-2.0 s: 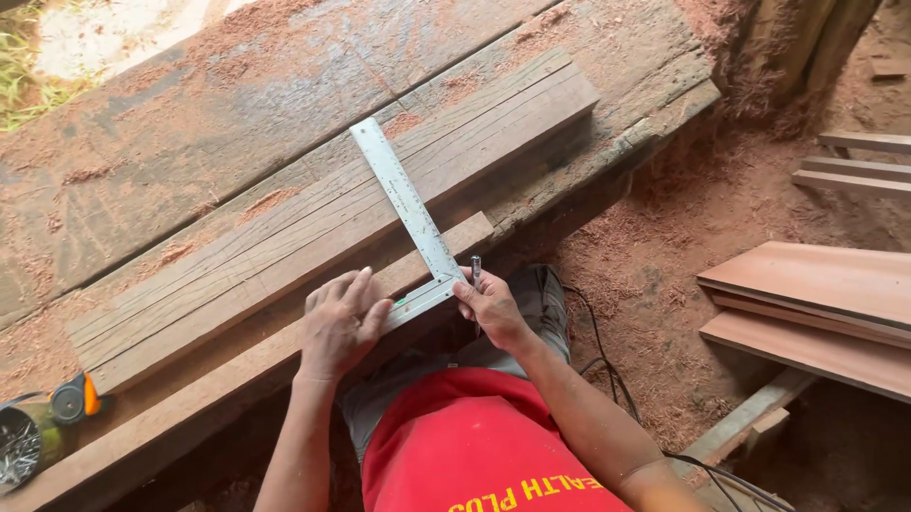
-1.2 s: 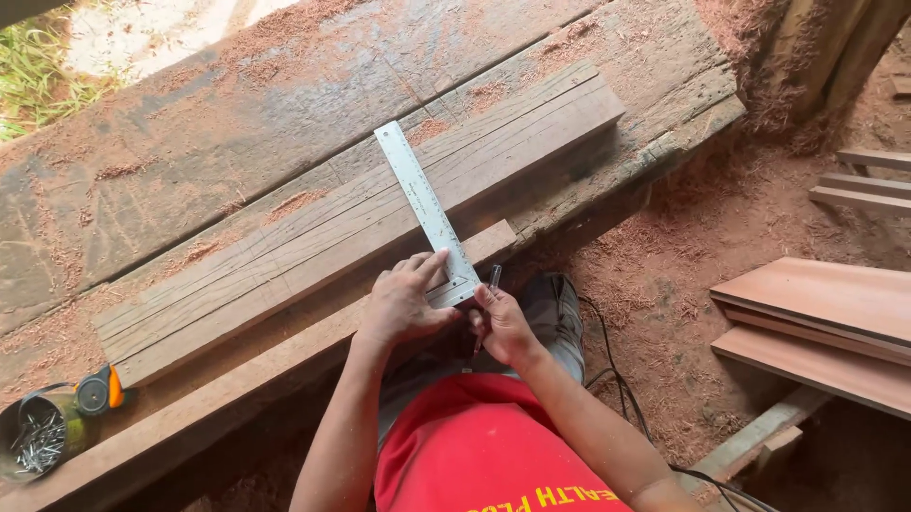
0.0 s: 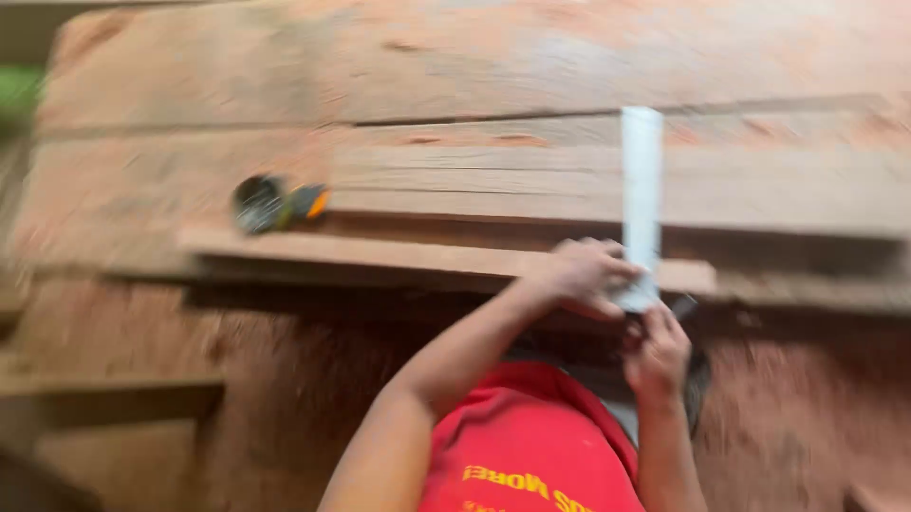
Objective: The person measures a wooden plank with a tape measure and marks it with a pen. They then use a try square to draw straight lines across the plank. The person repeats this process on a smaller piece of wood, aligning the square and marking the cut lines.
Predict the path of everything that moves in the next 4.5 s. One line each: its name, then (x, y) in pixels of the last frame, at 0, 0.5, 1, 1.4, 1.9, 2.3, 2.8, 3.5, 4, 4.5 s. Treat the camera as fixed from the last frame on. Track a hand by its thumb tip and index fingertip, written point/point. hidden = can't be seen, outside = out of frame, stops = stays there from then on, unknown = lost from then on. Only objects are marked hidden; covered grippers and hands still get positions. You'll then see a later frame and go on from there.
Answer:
metal try square: (641, 220) (697, 233) (738, 233) (669, 246) (621, 238) (622, 235) (631, 232) stops
ballpoint pen: (678, 311) (739, 319) (723, 328) (709, 335) (636, 329) (628, 332) (633, 323) (637, 325) (637, 327) (650, 328)
narrow wooden strip: (434, 259) (431, 258) (432, 255) (424, 265) (437, 264) (454, 264) (469, 259) stops
left hand: (614, 316)/(642, 274) (598, 305)/(584, 271) (599, 288)/(586, 263) (598, 293)/(591, 246) (578, 339)/(605, 261) (589, 324)/(623, 269) (595, 319)/(629, 275) stops
right hand: (651, 305)/(643, 296) (717, 306)/(713, 309) (711, 316)/(702, 315) (685, 323)/(682, 331) (612, 322)/(605, 305) (617, 316)/(610, 303) (621, 309)/(612, 292) (626, 311)/(617, 293) (625, 313)/(617, 296) (628, 317)/(620, 303)

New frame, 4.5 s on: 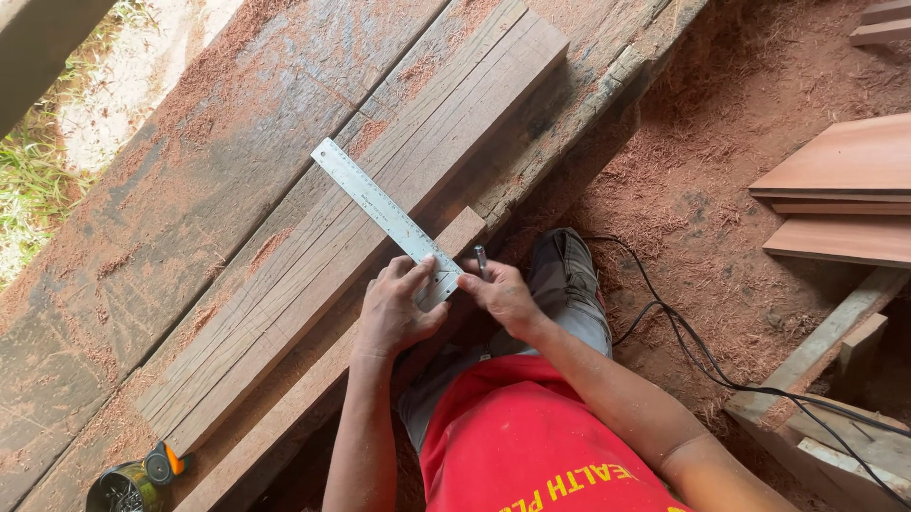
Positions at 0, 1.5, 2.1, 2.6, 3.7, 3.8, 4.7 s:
metal try square: (400, 228) (399, 233) (395, 230) (517, 164) (529, 223) (509, 222) (464, 271)
ballpoint pen: (483, 265) (489, 255) (505, 258) (592, 212) (634, 220) (617, 219) (516, 212)
narrow wooden strip: (312, 384) (313, 391) (308, 396) (309, 399) stops
left hand: (441, 307)/(431, 257) (439, 308)/(432, 262) (439, 306)/(430, 260) (389, 347)/(340, 328) (381, 330)/(360, 325) (382, 328)/(359, 325) (395, 286)/(384, 283)
right hand: (461, 277)/(450, 272) (470, 260)/(480, 264) (487, 267)/(496, 266) (569, 214)/(556, 203) (553, 237)/(562, 207) (543, 223)/(549, 204) (491, 218)/(502, 192)

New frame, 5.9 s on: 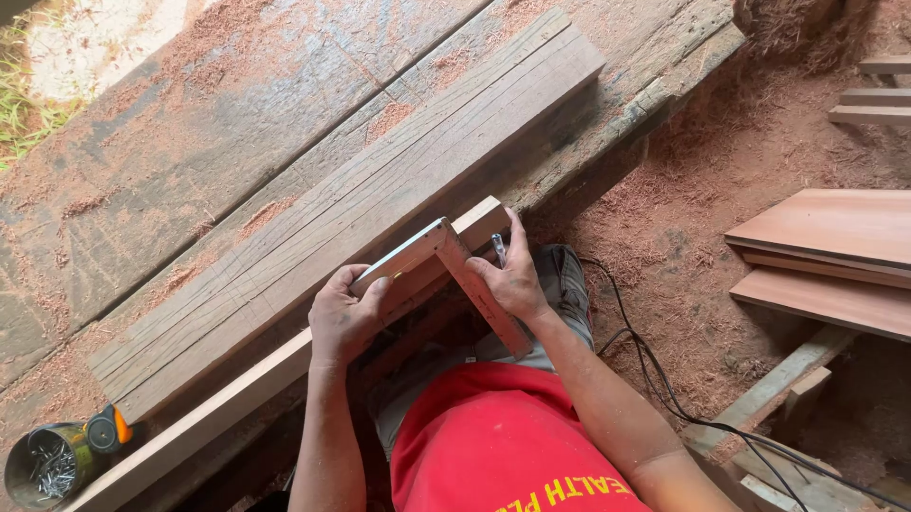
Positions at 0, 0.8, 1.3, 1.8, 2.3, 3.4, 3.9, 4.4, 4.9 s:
metal try square: (467, 273) (474, 276) (476, 277) (473, 278) (477, 279) (477, 278) (469, 258) (566, 221) (620, 247)
ballpoint pen: (501, 252) (511, 249) (512, 251) (577, 254) (516, 285) (525, 292) (490, 282) (606, 240) (689, 223)
left hand: (387, 282)/(375, 276) (392, 286)/(385, 276) (393, 288)/(386, 277) (391, 287)/(385, 278) (394, 290)/(383, 280) (394, 286)/(383, 277) (395, 274)/(375, 256) (370, 312)/(351, 307) (319, 357)/(284, 347)
right hand: (470, 263)/(504, 209) (477, 265)/(506, 211) (479, 265)/(507, 213) (603, 249)/(568, 223) (502, 277)/(499, 264) (508, 286)/(505, 273) (471, 291)/(495, 280) (572, 236)/(573, 252) (638, 213)/(672, 170)

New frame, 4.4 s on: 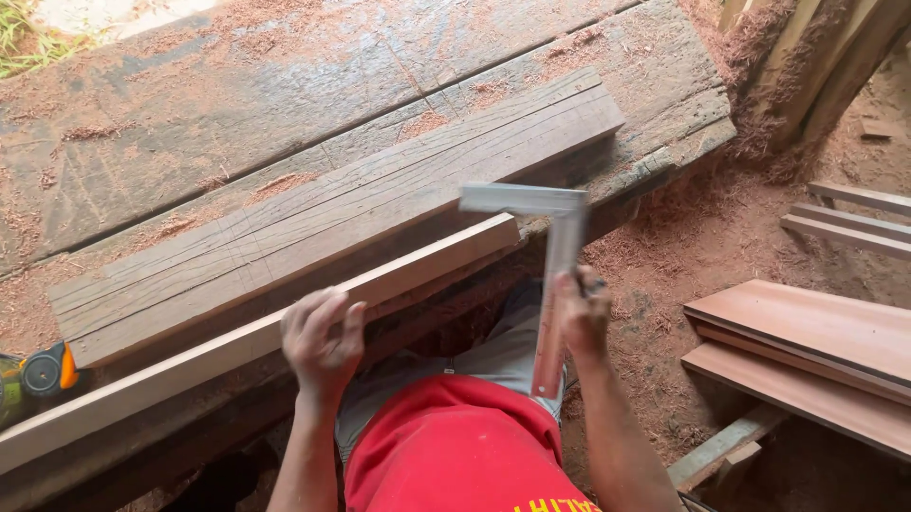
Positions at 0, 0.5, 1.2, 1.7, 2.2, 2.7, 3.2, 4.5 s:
metal try square: (561, 263) (606, 296) (556, 297) (547, 309) (521, 278) (388, 301) (380, 307) (401, 290)
ballpoint pen: (594, 287) (671, 287) (611, 278) (600, 286) (565, 284) (427, 304) (495, 245) (475, 251)
narrow wooden strip: (249, 341) (251, 334) (409, 247) (412, 248) (462, 235) (487, 235) (506, 223) (508, 213)
left hand: (362, 306)/(345, 297) (291, 343)/(259, 324) (390, 294)/(362, 260) (245, 347)/(178, 334) (310, 328)/(265, 323) (364, 313)/(331, 272) (345, 315)/(333, 294) (361, 293)/(349, 274)
right hand: (563, 278)/(561, 293) (629, 268)/(664, 238) (578, 269)/(599, 228) (565, 274)/(584, 238) (534, 272)/(530, 275) (402, 306)/(398, 298) (454, 259)/(453, 226) (452, 256)/(453, 234)

